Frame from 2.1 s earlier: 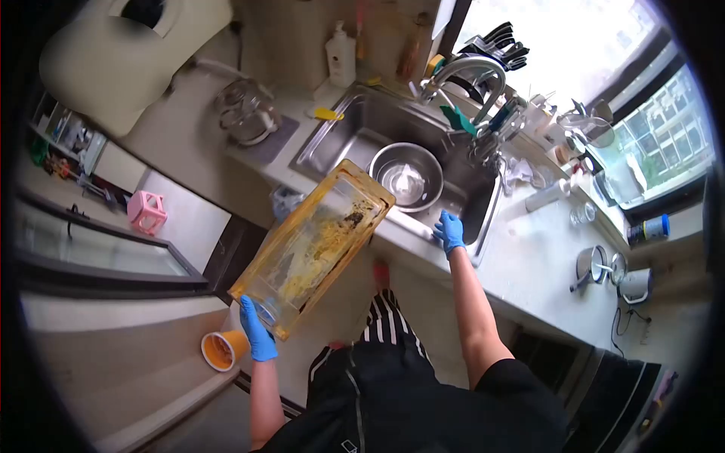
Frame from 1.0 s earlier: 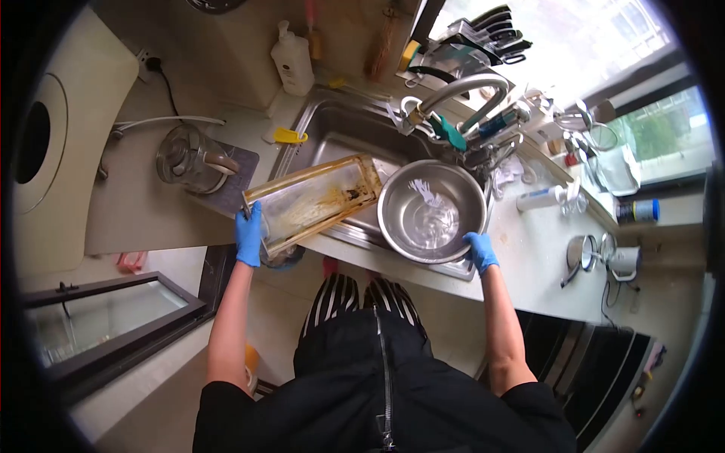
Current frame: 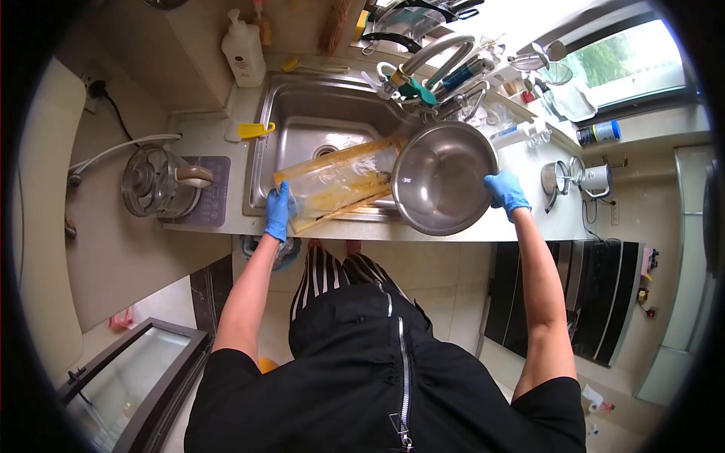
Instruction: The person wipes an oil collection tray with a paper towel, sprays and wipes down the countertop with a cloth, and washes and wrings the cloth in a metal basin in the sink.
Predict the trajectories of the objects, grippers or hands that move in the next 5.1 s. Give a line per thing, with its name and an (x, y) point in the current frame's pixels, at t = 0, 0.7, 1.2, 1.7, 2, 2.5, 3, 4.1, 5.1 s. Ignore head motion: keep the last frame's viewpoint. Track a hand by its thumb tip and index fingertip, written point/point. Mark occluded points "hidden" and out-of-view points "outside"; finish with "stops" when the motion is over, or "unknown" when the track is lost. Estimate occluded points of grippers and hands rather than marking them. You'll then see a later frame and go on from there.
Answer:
greasy clear oil collection tray: (338, 183) (338, 176) (346, 171) (359, 169) (359, 171) (334, 173) (310, 165) (358, 160) (366, 176)
round metal basin: (444, 179) (442, 180) (475, 213) (491, 225) (488, 227) (477, 220) (461, 199) (448, 173) (465, 178)
left hand: (285, 182)/(288, 194) (282, 173)/(283, 189) (278, 170)/(281, 184) (284, 166)/(292, 177) (283, 168)/(293, 175) (267, 166)/(272, 184) (279, 148)/(254, 159) (354, 206)/(346, 177) (345, 204)/(349, 200)
right hand: (489, 179)/(489, 188) (489, 188)/(490, 196) (510, 240)/(506, 243) (518, 254)/(512, 256) (515, 255)/(510, 257) (507, 245)/(503, 251) (490, 220)/(485, 225) (475, 180)/(472, 188) (502, 174)/(501, 183)

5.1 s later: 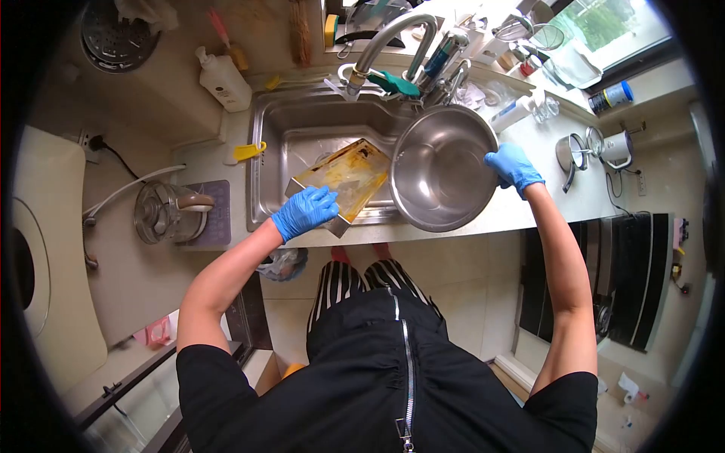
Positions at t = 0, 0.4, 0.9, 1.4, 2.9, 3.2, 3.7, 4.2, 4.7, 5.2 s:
greasy clear oil collection tray: (346, 181) (339, 186) (322, 181) (317, 180) (340, 161) (334, 154) (337, 154) (328, 153) (317, 147) (318, 148)
round metal basin: (444, 169) (428, 174) (402, 167) (386, 157) (460, 128) (438, 109) (438, 103) (460, 115) (420, 148) (425, 145)
left hand: (329, 212)/(331, 208) (324, 209)/(327, 206) (311, 198)/(316, 194) (311, 196)/(314, 192) (382, 175)/(386, 154) (384, 166)/(385, 141) (385, 162)/(384, 138) (333, 168)/(314, 139) (309, 181)/(282, 165) (309, 185)/(281, 171)
right hand: (492, 158)/(494, 168) (470, 165)/(474, 176) (445, 151)/(455, 159) (419, 127)/(433, 132) (517, 93)/(522, 106) (489, 63)/(497, 75) (485, 54)/(501, 61) (513, 78)/(528, 79) (461, 155)/(463, 137) (467, 154)/(467, 135)

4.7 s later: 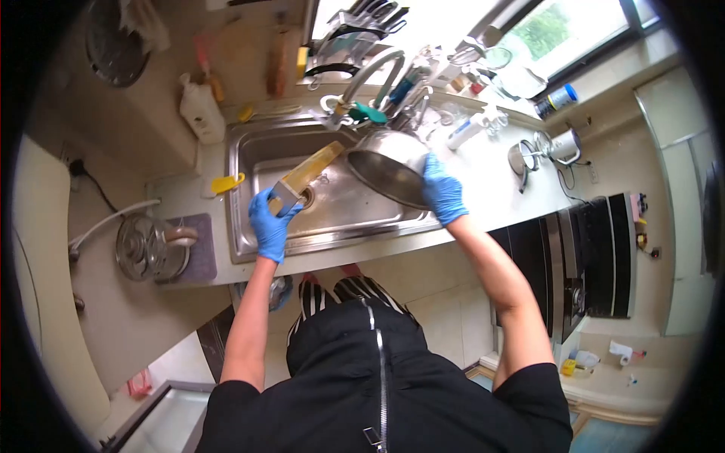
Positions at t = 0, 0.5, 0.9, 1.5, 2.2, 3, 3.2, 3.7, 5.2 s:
greasy clear oil collection tray: (306, 173) (307, 175) (314, 166) (325, 162) (324, 162) (328, 180) (327, 185) (335, 211) (329, 195)
round metal basin: (393, 169) (398, 166) (393, 171) (369, 181) (363, 193) stops
crumpled white paper towel: (431, 120) (431, 120) (431, 120) (431, 120) (431, 120) (431, 161) (424, 171) (385, 171) (402, 176)
left hand: (300, 207)/(273, 193) (301, 210)/(275, 198) (308, 206)/(279, 199) (328, 203)/(300, 195) (328, 202)/(302, 202) (305, 206)/(289, 215) (290, 217)/(285, 225) (282, 270)/(290, 258) (331, 237)/(296, 243)
right hand: (433, 172)/(433, 155) (434, 170)/(433, 154) (425, 169)/(425, 153) (391, 177)/(399, 178) (400, 174)/(405, 173) (428, 192)/(435, 162) (432, 179)/(434, 170) (405, 160)/(398, 152) (419, 167)/(407, 163)

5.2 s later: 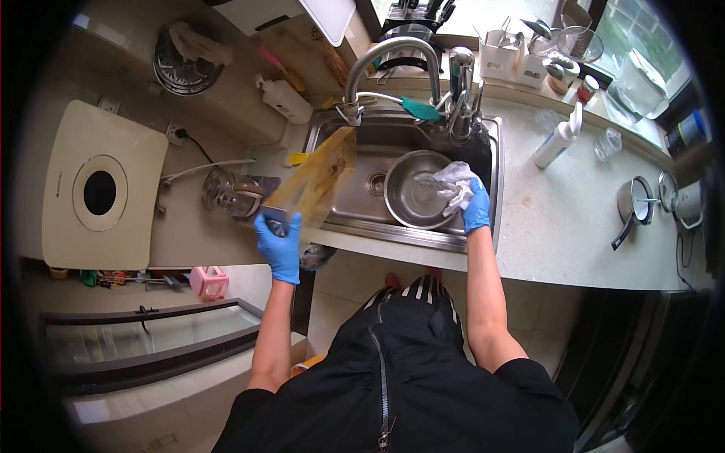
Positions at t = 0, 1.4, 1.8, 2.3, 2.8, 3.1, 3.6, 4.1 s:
greasy clear oil collection tray: (310, 183) (293, 223) (280, 235) (289, 202) (305, 207) (314, 207) (335, 237) (433, 255)
crumpled white paper towel: (455, 185) (348, 212) (328, 127) (334, 205) (341, 271) (359, 273) (427, 261) (403, 304)
left hand: (297, 217)/(268, 212) (253, 286)/(271, 276) (245, 297)/(266, 287) (247, 275)/(273, 257) (253, 275)/(276, 256) (259, 269)/(283, 253) (269, 262)/(283, 251) (313, 253)/(347, 244)
right hand: (473, 177)/(462, 171) (354, 186)/(337, 184) (345, 124)/(320, 122) (286, 229)/(272, 225) (306, 255)/(295, 253) (323, 269)/(314, 262) (383, 243)/(387, 222) (393, 275)/(393, 252)

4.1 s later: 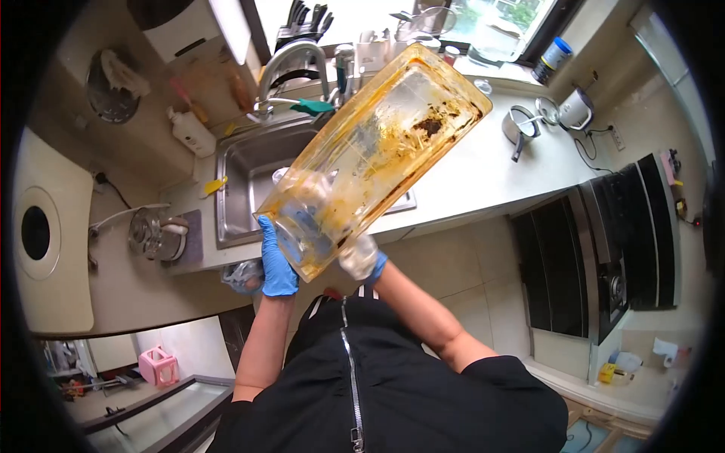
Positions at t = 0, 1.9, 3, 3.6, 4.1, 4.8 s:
greasy clear oil collection tray: (372, 161) (425, 176) (429, 176) (438, 176) stops
crumpled white paper towel: (358, 256) (322, 242) (369, 213) (377, 200) (386, 220) (391, 209)
left hand: (263, 222)/(289, 211) (334, 232)/(339, 224) (376, 202)/(372, 198) (382, 184)/(380, 189) (396, 220)/(390, 208) (375, 192)/(383, 191)
right hand: (340, 221)/(333, 203) (427, 236)/(418, 240) (426, 219)/(420, 231) (422, 222)/(418, 234) (409, 221)/(404, 229) (407, 221)/(402, 230)

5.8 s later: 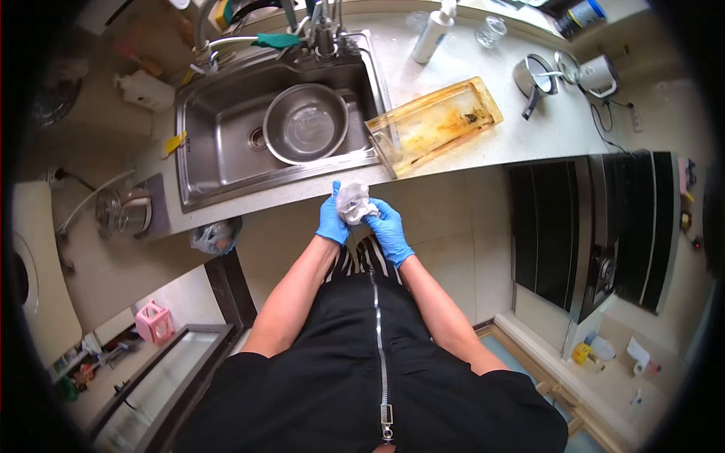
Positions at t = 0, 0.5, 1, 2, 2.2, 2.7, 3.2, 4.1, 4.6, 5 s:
greasy clear oil collection tray: (435, 127) (435, 127) (434, 125) (432, 127) (432, 127) (432, 127) (438, 132) (459, 143) (459, 154) (462, 151)
crumpled white paper towel: (355, 203) (471, 189) (403, 187) (339, 174) (355, 178) (360, 179) (368, 187) (412, 199) (427, 209) (420, 202)
left hand: (340, 187)/(356, 185) (368, 146)/(353, 141) (376, 128)/(372, 132) (337, 165)/(341, 159) (342, 155)/(349, 155) (352, 123)/(343, 124) (383, 139)/(381, 148) (431, 163)/(427, 177) (427, 160)/(422, 174) (424, 161)/(422, 173)
right hand: (362, 215)/(364, 195) (483, 185)/(480, 181) (406, 184)/(410, 177) (400, 191)/(397, 192) (379, 188)/(377, 188) (384, 199)/(382, 197) (391, 194)/(386, 182) (419, 193)/(421, 184) (451, 220)/(450, 211) (439, 206)/(444, 193)

